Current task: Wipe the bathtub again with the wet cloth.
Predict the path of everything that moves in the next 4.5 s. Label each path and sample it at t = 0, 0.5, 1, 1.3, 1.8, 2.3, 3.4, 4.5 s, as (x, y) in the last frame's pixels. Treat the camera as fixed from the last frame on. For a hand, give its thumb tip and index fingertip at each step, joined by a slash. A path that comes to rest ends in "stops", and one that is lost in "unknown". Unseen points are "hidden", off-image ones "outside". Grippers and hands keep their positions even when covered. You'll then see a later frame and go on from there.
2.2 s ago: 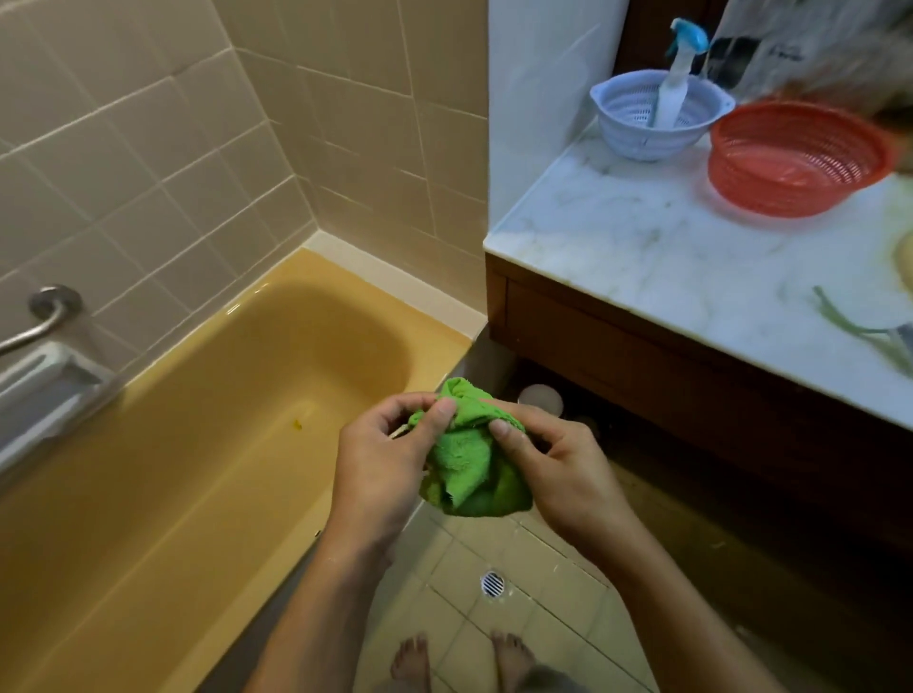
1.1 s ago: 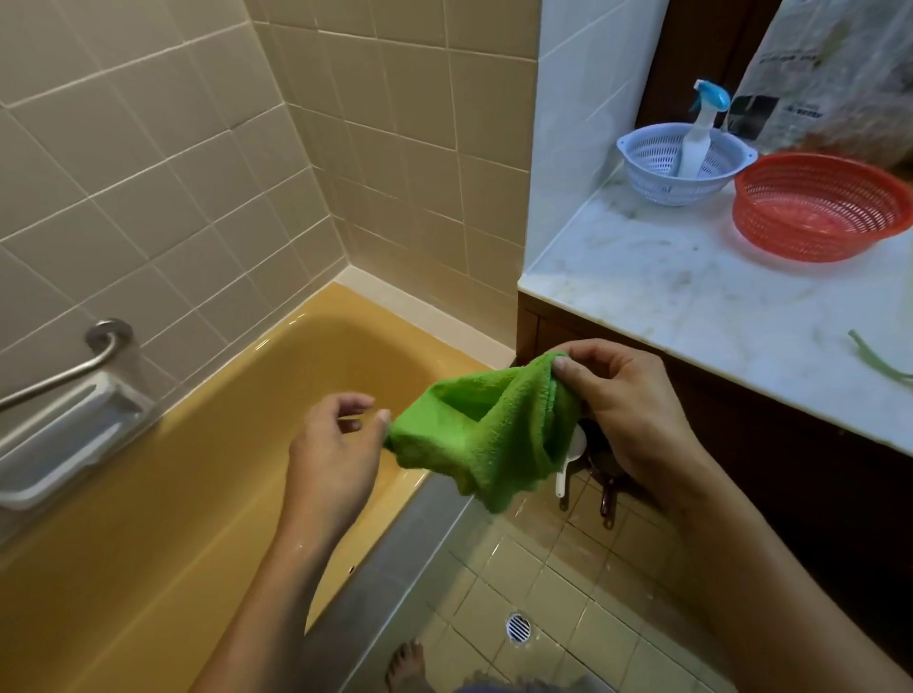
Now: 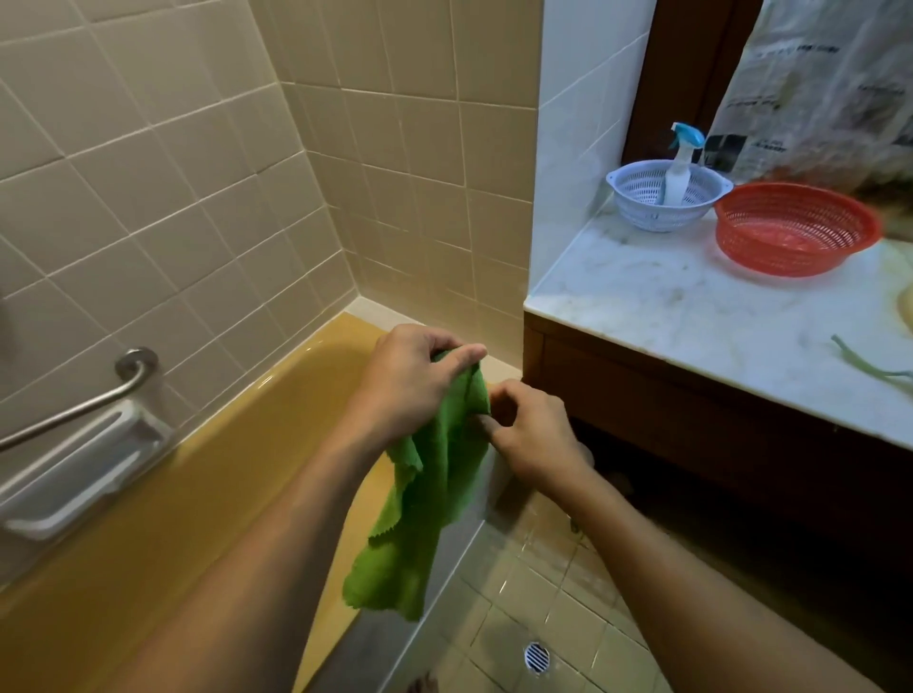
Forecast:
green cleaning cloth: (428, 486) (421, 443) (398, 466) (436, 452) (474, 445) (467, 450) (465, 407) (455, 406)
left hand: (480, 345)/(476, 360) (386, 350)/(387, 360) (295, 407)/(298, 394) (247, 446)/(266, 440) (256, 429)/(265, 415) (397, 368)/(410, 351) (428, 413)/(426, 388) (361, 351)/(367, 381)
right hand: (471, 419)/(479, 407) (465, 397)/(460, 382) (581, 385)/(558, 384) (598, 363)/(586, 360) (620, 332)/(606, 333) (515, 374)/(501, 367) (449, 311)/(454, 310) (539, 336)/(546, 345)

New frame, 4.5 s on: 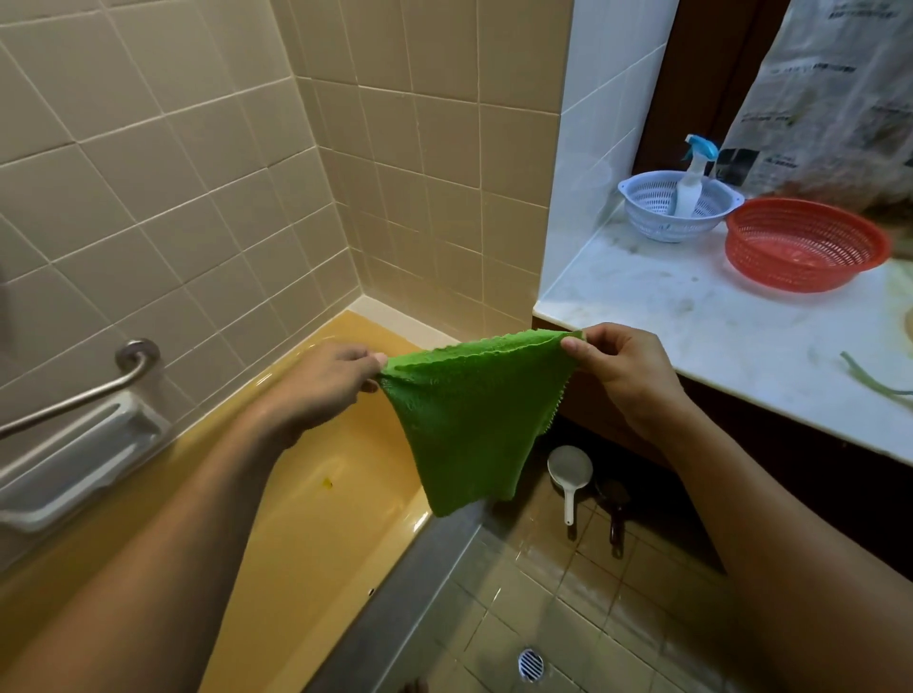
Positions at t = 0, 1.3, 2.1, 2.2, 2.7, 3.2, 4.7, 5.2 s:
green cleaning cloth: (475, 410) (484, 466) (445, 422) (458, 407) (550, 381) (508, 418) (496, 445) (541, 397)
left hand: (381, 351)/(386, 381) (436, 429)/(420, 366) (433, 401)/(441, 394) (439, 418)/(448, 412) (400, 436)/(410, 435) (359, 379)/(367, 362) (423, 418)/(431, 412) (359, 448)/(381, 439)
right hand: (562, 342)/(568, 352) (544, 402)/(547, 357) (450, 319)/(444, 319) (481, 287)/(476, 285) (635, 265)/(633, 258) (616, 343)/(607, 338) (511, 374)/(503, 369) (571, 335)/(567, 327)

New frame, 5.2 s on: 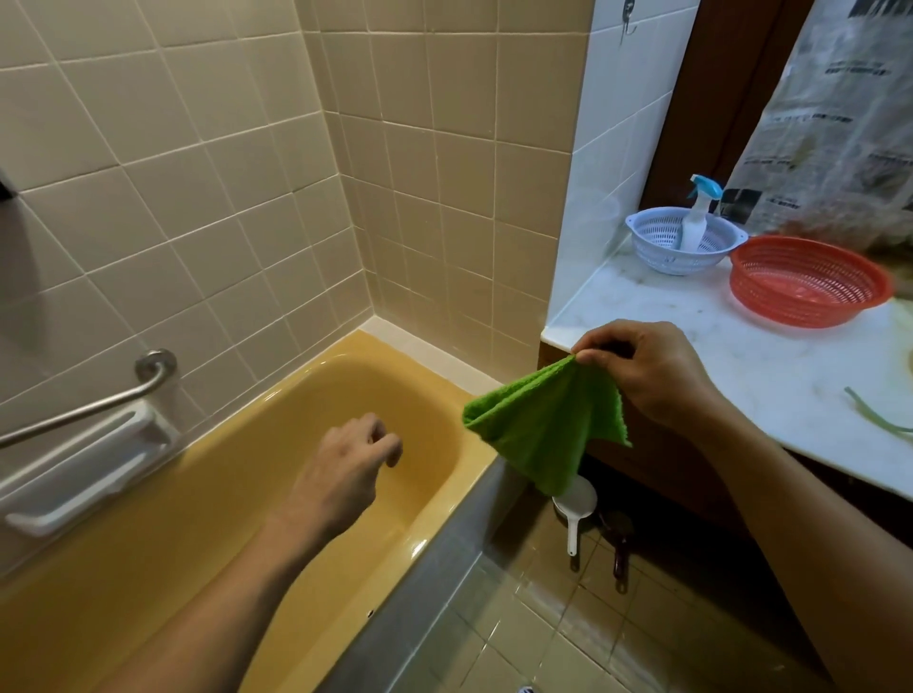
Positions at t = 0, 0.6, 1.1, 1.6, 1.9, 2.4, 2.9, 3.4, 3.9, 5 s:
green cleaning cloth: (549, 417) (568, 434) (587, 424) (573, 445) (587, 493) (592, 477) (549, 463) (542, 485) (541, 459) (527, 560)
left hand: (369, 462)/(392, 454) (531, 417)/(540, 388) (489, 410)/(481, 411) (491, 401)/(488, 414) (556, 433)/(560, 445) (548, 477)/(600, 445) (529, 495)/(516, 477) (549, 461)/(556, 449) (543, 439)/(545, 427) (485, 520)/(480, 498)
right hand: (578, 358)/(575, 350) (613, 361)/(605, 353) (644, 366)/(635, 351) (640, 386)/(638, 392) (608, 429)/(606, 429) (594, 448)/(584, 425) (607, 405)/(594, 395) (580, 461)/(565, 398) (556, 442)/(549, 424) (534, 536)/(521, 516)

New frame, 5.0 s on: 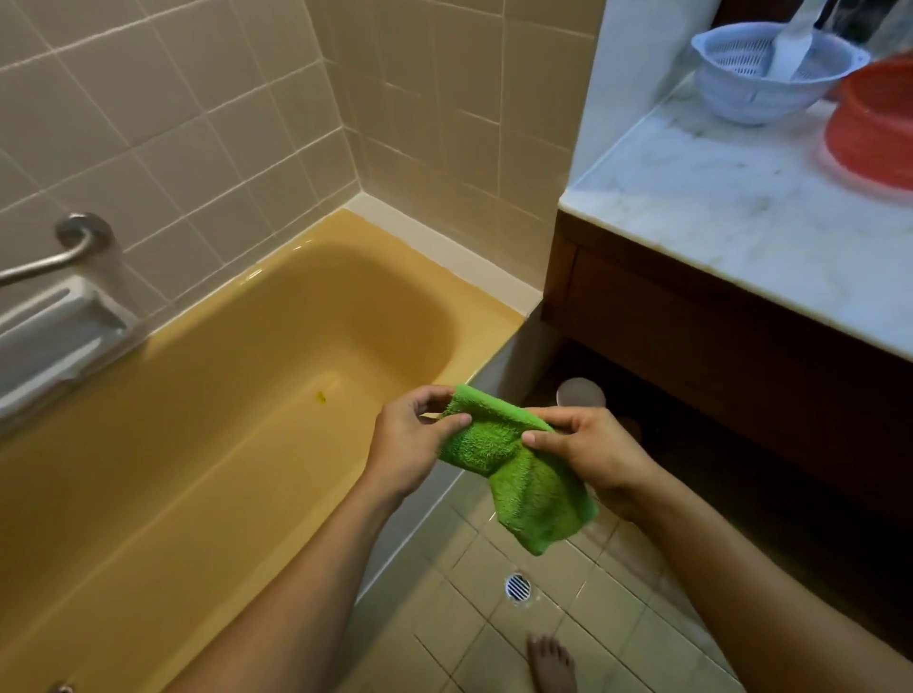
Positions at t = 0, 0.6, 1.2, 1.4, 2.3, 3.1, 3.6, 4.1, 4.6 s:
green cleaning cloth: (516, 469) (518, 444) (489, 407) (487, 406) (483, 401) (486, 370) (464, 422) (445, 465) (472, 408)
left hand: (467, 419)/(461, 393) (450, 415)/(456, 389) (444, 418)/(454, 389) (446, 418)/(456, 390) (449, 429)/(459, 394) (466, 401)/(476, 376) unknown
right hand: (528, 441)/(513, 416) (525, 437)/(522, 414) (488, 402)/(491, 382) (493, 408)/(491, 388) (475, 400)/(499, 375) (496, 368)/(516, 347) unknown

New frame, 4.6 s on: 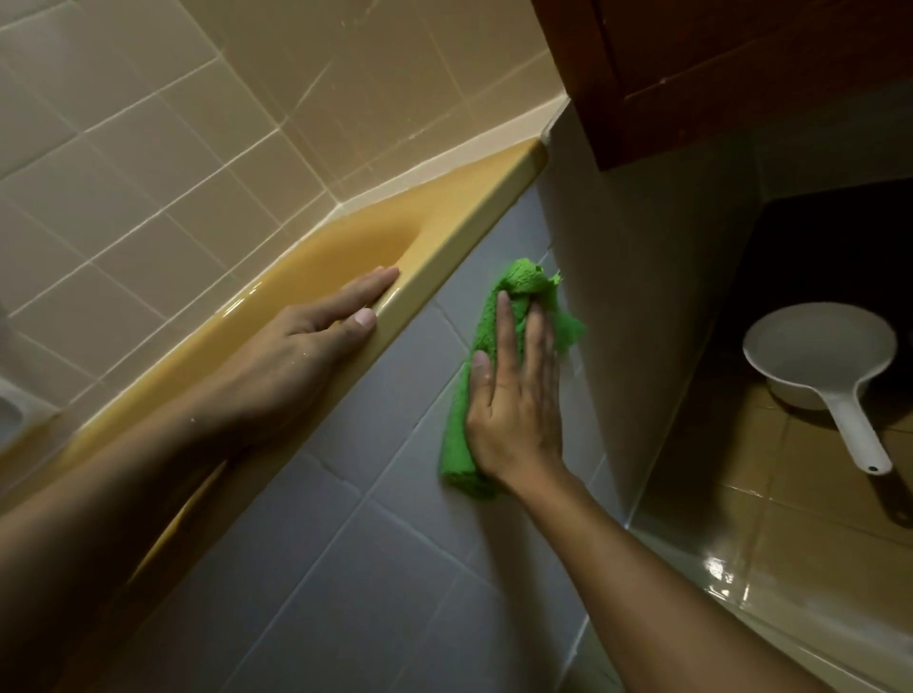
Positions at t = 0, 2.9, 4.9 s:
green cleaning cloth: (492, 364) outside outside
left hand: (372, 303)/(402, 258) (244, 424)/(292, 369) outside
right hand: (484, 351)/(508, 294) outside/(478, 673) outside

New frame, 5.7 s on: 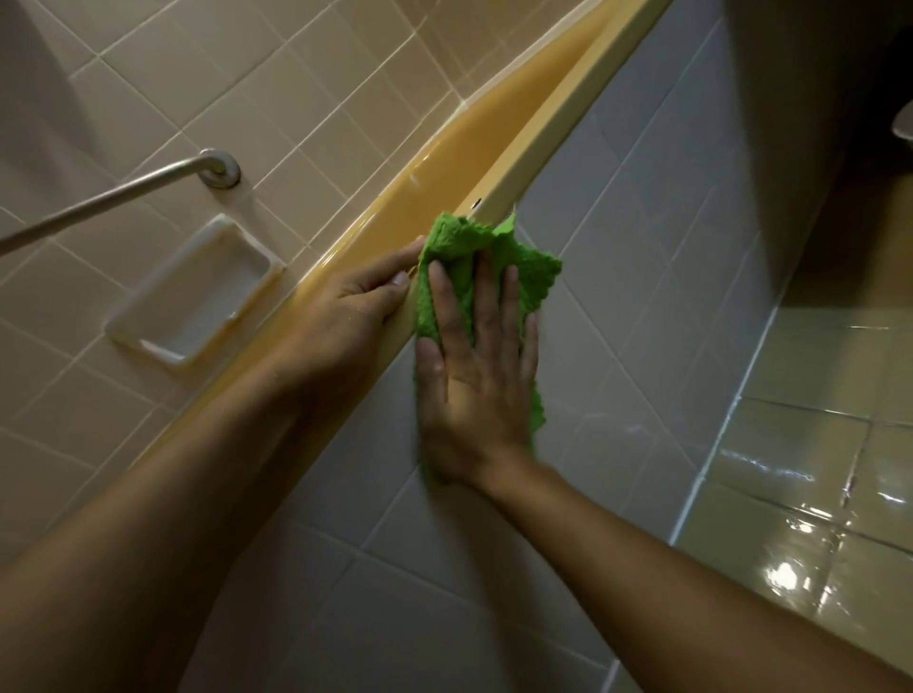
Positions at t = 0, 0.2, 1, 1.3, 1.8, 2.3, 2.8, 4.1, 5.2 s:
green cleaning cloth: (478, 307) (540, 273) (630, 573) (571, 597) (462, 550) (403, 390) (406, 417) (392, 394) (505, 480)
left hand: (401, 279)/(434, 246) (397, 278)/(430, 242) (399, 268)/(428, 236) (382, 291)/(416, 251) (347, 331)/(385, 292) (317, 370)/(367, 335) (314, 345)/(332, 361) (445, 356)/(350, 352) (503, 467)/(457, 506)
right hand: (427, 337)/(445, 265) (508, 263)/(532, 204) (622, 539)/(653, 514) (534, 621)/(545, 561) (436, 615)/(406, 563) (374, 454)/(345, 392) (427, 357)/(351, 332) (377, 328)/(310, 347) (377, 349)/(325, 365)

